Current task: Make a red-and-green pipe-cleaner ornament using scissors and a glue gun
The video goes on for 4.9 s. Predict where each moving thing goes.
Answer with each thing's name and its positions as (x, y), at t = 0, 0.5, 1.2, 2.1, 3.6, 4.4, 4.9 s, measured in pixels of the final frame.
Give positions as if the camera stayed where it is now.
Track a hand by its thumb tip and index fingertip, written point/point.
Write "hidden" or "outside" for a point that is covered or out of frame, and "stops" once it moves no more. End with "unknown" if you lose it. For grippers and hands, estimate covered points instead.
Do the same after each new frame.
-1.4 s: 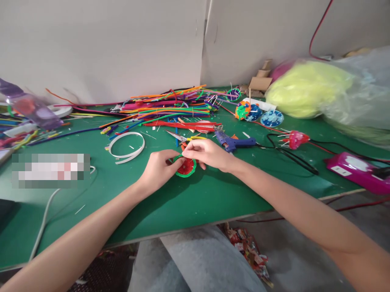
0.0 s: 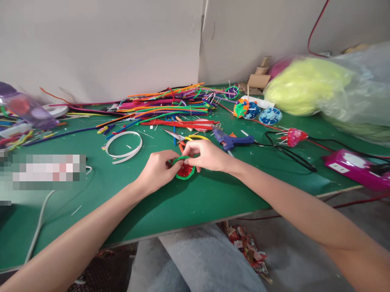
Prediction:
red-and-green pipe-cleaner ornament: (185, 169) (185, 168) (175, 157) (177, 159) (180, 148) stops
left hand: (182, 161)/(180, 168) (180, 161)/(182, 165) (162, 157)/(174, 156) (172, 163)/(184, 154) (183, 153)/(183, 151) (182, 154)/(181, 156) (182, 157)/(181, 156)
right hand: (184, 162)/(186, 159) (187, 161)/(186, 159) (180, 151)/(179, 150) (184, 155)/(184, 156) (189, 152)/(183, 149) (188, 155)/(183, 155) (189, 153)/(185, 152)

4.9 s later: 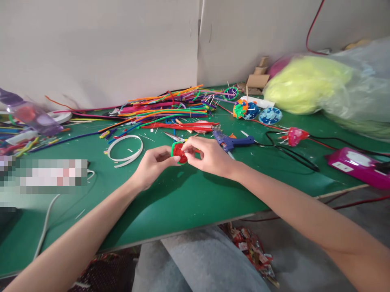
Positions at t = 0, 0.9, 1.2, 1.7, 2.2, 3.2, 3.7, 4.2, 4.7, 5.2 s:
left hand: (182, 160)/(181, 159) (186, 161)/(183, 159) (183, 157)/(181, 155) (182, 156)/(185, 156) (177, 150)/(181, 150) (179, 152)/(181, 152) (181, 155)/(182, 153) (182, 155)/(183, 155) (181, 154)/(184, 151) (185, 161)/(184, 150)
right hand: (189, 155)/(184, 154) (189, 154)/(186, 152) (189, 153)/(183, 148) (187, 155)/(184, 156) (184, 155)/(179, 144) (183, 156)/(178, 138) (186, 152)/(179, 137) (185, 159)/(177, 136) (187, 154)/(178, 132) (185, 159)/(175, 134)

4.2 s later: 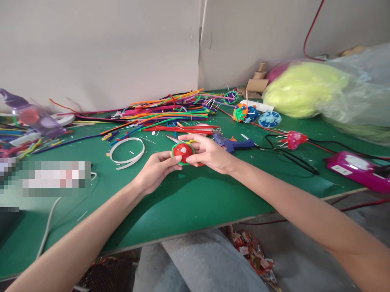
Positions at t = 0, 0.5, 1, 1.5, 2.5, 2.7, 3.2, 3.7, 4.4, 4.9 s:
left hand: (184, 158)/(185, 158) (183, 156)/(186, 154) (187, 164)/(185, 153) (186, 161)/(183, 153) (185, 159)/(184, 151) (186, 158)/(184, 150) (186, 160)/(185, 150) (188, 164)/(186, 151) (187, 163)/(184, 150) (186, 163)/(180, 149)

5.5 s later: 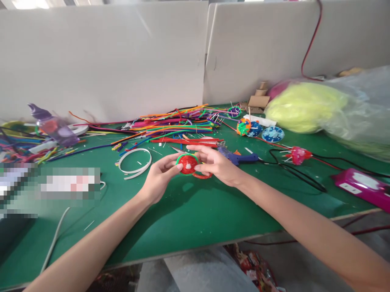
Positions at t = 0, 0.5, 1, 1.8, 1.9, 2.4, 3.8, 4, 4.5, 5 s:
red-and-green pipe-cleaner ornament: (187, 164) (189, 165) (185, 161) (187, 169) (187, 169) (187, 172) (188, 176) stops
left hand: (183, 165)/(185, 156) (182, 163)/(186, 157) (177, 168)/(188, 165) (184, 171)/(178, 186) (185, 171)/(180, 186) (185, 170)/(175, 185) (187, 170)/(189, 167) (187, 171)/(189, 167) (189, 171)/(187, 168) (191, 171)/(188, 170)
right hand: (194, 169)/(186, 148) (192, 173)/(186, 149) (191, 155)/(190, 159) (190, 171)/(193, 170) (190, 171)/(194, 170) (189, 169)/(199, 173) (193, 168)/(198, 172) stops

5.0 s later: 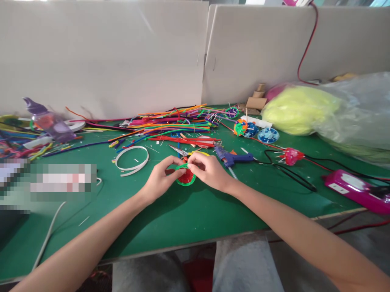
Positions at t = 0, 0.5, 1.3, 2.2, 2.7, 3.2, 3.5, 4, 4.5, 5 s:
red-and-green pipe-cleaner ornament: (186, 175) (184, 173) (181, 167) (184, 173) (182, 174) (184, 173) (183, 172) (181, 167) (182, 165) (180, 159)
left hand: (186, 169)/(184, 168) (185, 169)/(184, 168) (185, 167)/(183, 163) (184, 174)/(184, 177) (181, 172)/(183, 177) (184, 173)/(179, 177) (185, 173)/(181, 176) (182, 167)/(178, 173) (181, 165)/(178, 170) (178, 158)/(177, 164)
right hand: (189, 166)/(191, 169) (192, 168)/(191, 170) (191, 166)/(191, 165) (188, 168)/(189, 167) (188, 168)/(182, 163) (188, 167)/(181, 161) (189, 166)/(182, 159) (215, 140)/(206, 131) (232, 159)/(227, 154) (237, 161)/(222, 169)

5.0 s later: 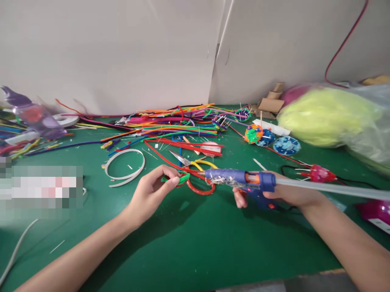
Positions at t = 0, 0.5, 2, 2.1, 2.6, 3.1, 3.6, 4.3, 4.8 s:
red-and-green pipe-cleaner ornament: (181, 178) (186, 178) (192, 171) (191, 171) (192, 171) (192, 171) (191, 171) stops
blue hot glue gun: (247, 183) (258, 172) (251, 185) (250, 186) (249, 186) (249, 185) (249, 181) stops
left hand: (180, 178)/(177, 184) (187, 183)/(184, 187) (187, 175)/(183, 181) (186, 175)/(182, 181) (188, 175)/(183, 181) (188, 176)/(183, 181) (186, 176)/(183, 181) (187, 174)/(182, 182) (185, 172)/(180, 181)
right hand: (264, 196)/(236, 196) (275, 173)/(250, 189) (271, 203)/(242, 199) (270, 204)/(241, 201) (271, 205)/(240, 200) (271, 202)/(241, 197) (270, 198)/(240, 194) (266, 196)/(237, 191) (263, 196)/(239, 190)

